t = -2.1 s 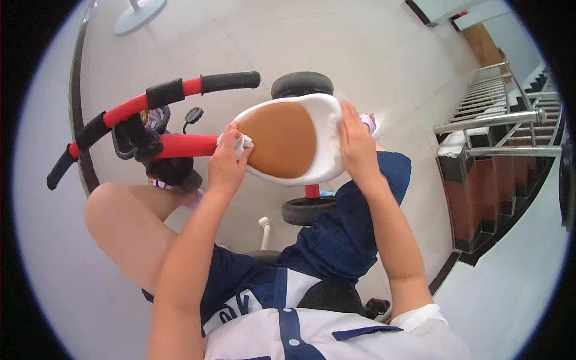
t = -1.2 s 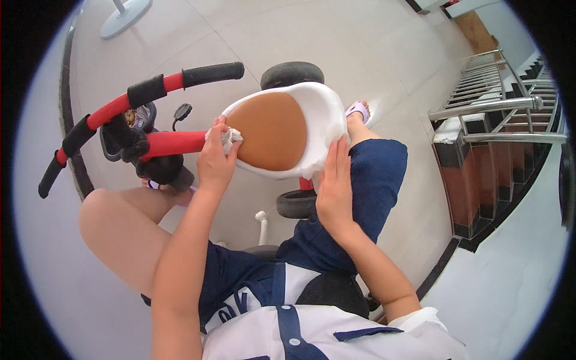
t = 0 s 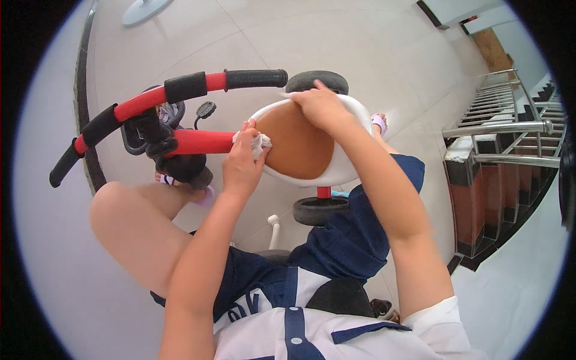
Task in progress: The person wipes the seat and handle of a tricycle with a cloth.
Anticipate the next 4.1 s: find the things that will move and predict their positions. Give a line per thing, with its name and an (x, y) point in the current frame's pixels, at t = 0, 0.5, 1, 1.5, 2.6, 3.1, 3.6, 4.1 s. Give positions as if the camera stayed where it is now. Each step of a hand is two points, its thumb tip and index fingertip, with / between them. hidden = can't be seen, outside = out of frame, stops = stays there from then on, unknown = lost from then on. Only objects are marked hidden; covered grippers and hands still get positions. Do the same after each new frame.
small crumpled white wipe: (260, 143) (259, 142) (247, 116) (298, 98) (249, 162) (309, 180) (284, 186) (225, 139)
larger crumpled white wipe: (288, 94) (353, 123) (346, 124) (344, 122) (345, 119) (346, 121) stops
left hand: (265, 147)/(256, 136) (264, 145)/(255, 135) (249, 118)/(245, 113) (300, 101)/(295, 95) (249, 175)/(246, 156) (300, 188)/(306, 179) (272, 189)/(282, 181) (224, 145)/(224, 136)
right hand: (302, 104)/(297, 103) (355, 115)/(358, 107) (344, 120)/(353, 103) (341, 124)/(351, 107) (344, 116)/(351, 100) (345, 117)/(352, 103) stops

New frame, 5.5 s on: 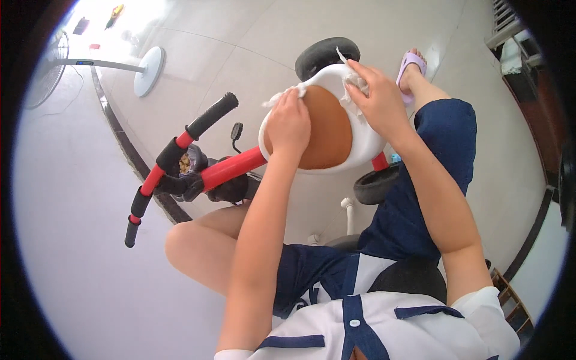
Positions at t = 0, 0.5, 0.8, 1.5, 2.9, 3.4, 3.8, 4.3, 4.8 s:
red tricycle with white and brown seat: (311, 139) (296, 133) (291, 132) (289, 132) (294, 136) (310, 142) (295, 135) stops
small crumpled white wipe: (284, 95) (274, 104) (261, 131) (268, 152) (289, 91) (307, 82) (297, 88) (263, 137) (297, 160)
left hand: (298, 102)/(293, 91) (275, 116)/(272, 109) (269, 143)/(263, 133) (286, 158)/(267, 147) (292, 103)/(290, 97) (311, 88)/(311, 85) (293, 88)/(293, 88) (260, 143)/(261, 142) (301, 169)/(301, 166)

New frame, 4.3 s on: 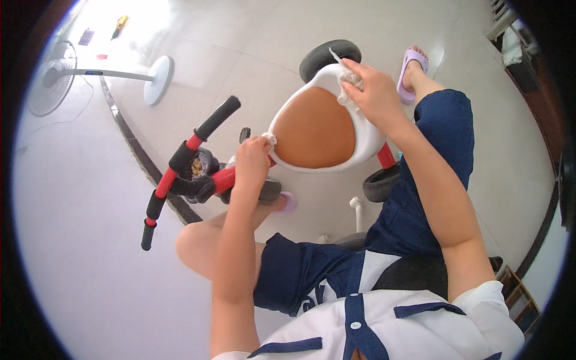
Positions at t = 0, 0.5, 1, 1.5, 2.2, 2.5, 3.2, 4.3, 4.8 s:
red tricycle with white and brown seat: (298, 134) (296, 134) (295, 134) (298, 134) (301, 133) (308, 132) (317, 133) stops
small crumpled white wipe: (270, 139) (303, 160) (343, 159) (258, 154) (279, 108) (282, 111) stops
larger crumpled white wipe: (349, 85) (353, 78) (357, 80) (362, 82) (359, 82) (358, 77) (329, 87) (321, 76) (392, 71)
left hand: (267, 145)/(267, 144) (307, 169)/(307, 166) (344, 171)/(342, 169) (260, 166)/(257, 167) (285, 113)/(274, 108) (291, 109)/(279, 109) (307, 112)/(283, 109) stops
right hand: (343, 82)/(343, 63) (347, 77)/(346, 58) (349, 78)/(350, 59) (352, 78)/(352, 59) (353, 78)/(352, 59) (358, 79)/(357, 55) (333, 79)/(330, 77) (323, 76)/(329, 75) (393, 62)/(385, 53)

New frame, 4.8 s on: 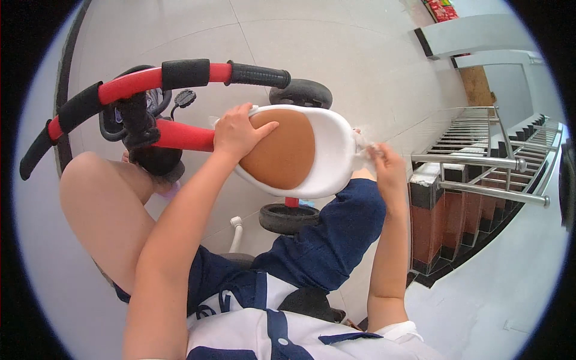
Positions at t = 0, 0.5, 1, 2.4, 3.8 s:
larger crumpled white wipe: (363, 151) (347, 115) (344, 141) (250, 112) (338, 124)
right hand: (369, 147)/(369, 137) (351, 130)/(342, 123) (341, 166)/(351, 142) (257, 112)/(254, 117) (337, 153)/(334, 137)

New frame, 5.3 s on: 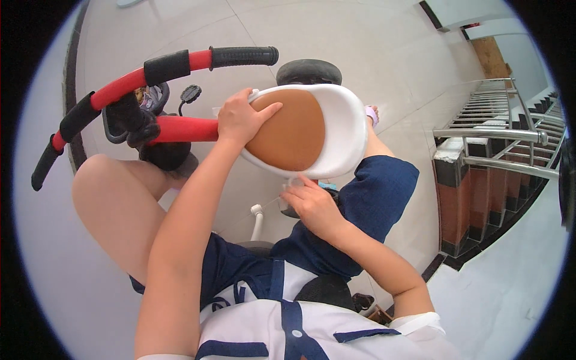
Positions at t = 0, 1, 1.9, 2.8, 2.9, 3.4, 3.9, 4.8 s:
red tricycle with white and brown seat: (272, 131) (261, 138) (268, 131) (271, 130) (271, 131) (270, 131) (256, 138) (268, 130)
larger crumpled white wipe: (292, 186) (284, 112) (291, 146) (302, 126) (298, 101) (302, 166) (268, 126) (266, 169)
left hand: (279, 106)/(252, 91) (279, 106)/(251, 94) (278, 105)/(250, 94) (279, 105)/(252, 94) (279, 104)/(252, 93) (278, 105)/(250, 95) (264, 96)/(249, 93) (263, 95)/(250, 91)
right hand: (297, 199)/(291, 186) (275, 144)/(282, 117) (275, 186)/(286, 151) (281, 155)/(302, 127) (281, 128)/(301, 102) (303, 183)/(307, 165) (272, 156)/(271, 131) (278, 192)/(262, 174)

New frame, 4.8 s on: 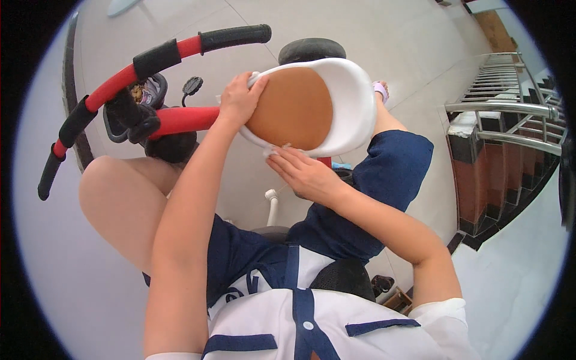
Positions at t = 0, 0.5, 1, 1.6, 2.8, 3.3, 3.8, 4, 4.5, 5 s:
red tricycle with white and brown seat: (274, 111) (280, 105) (270, 110) (273, 110) (271, 104) (275, 107) (267, 106) (264, 116) (255, 109) (260, 108)
small crumpled white wipe: (253, 78) (256, 77) (254, 77) (251, 78) (229, 118) (149, 73) (156, 70) (159, 78) (136, 71) (144, 55)
larger crumpled white wipe: (275, 151) (266, 111) (297, 118) (290, 152) (286, 137) (289, 134) (297, 131) (370, 100) (339, 149) hidden
left hand: (265, 76)/(252, 74) (267, 75)/(252, 73) (267, 75)/(253, 73) (264, 76)/(251, 73) (233, 133)/(233, 123) (133, 95)/(136, 54) (160, 71)/(136, 72) (164, 70)/(139, 72) (125, 67)/(113, 64) (135, 48)/(120, 57)
right hand: (289, 174)/(271, 156) (271, 144)/(254, 121) (320, 136)/(306, 109) (307, 165)/(298, 139) (292, 157)/(290, 135) (306, 150)/(294, 132) (316, 135)/(298, 123) (378, 90)/(369, 90) (329, 125)/(325, 128) (339, 101)/(326, 100)

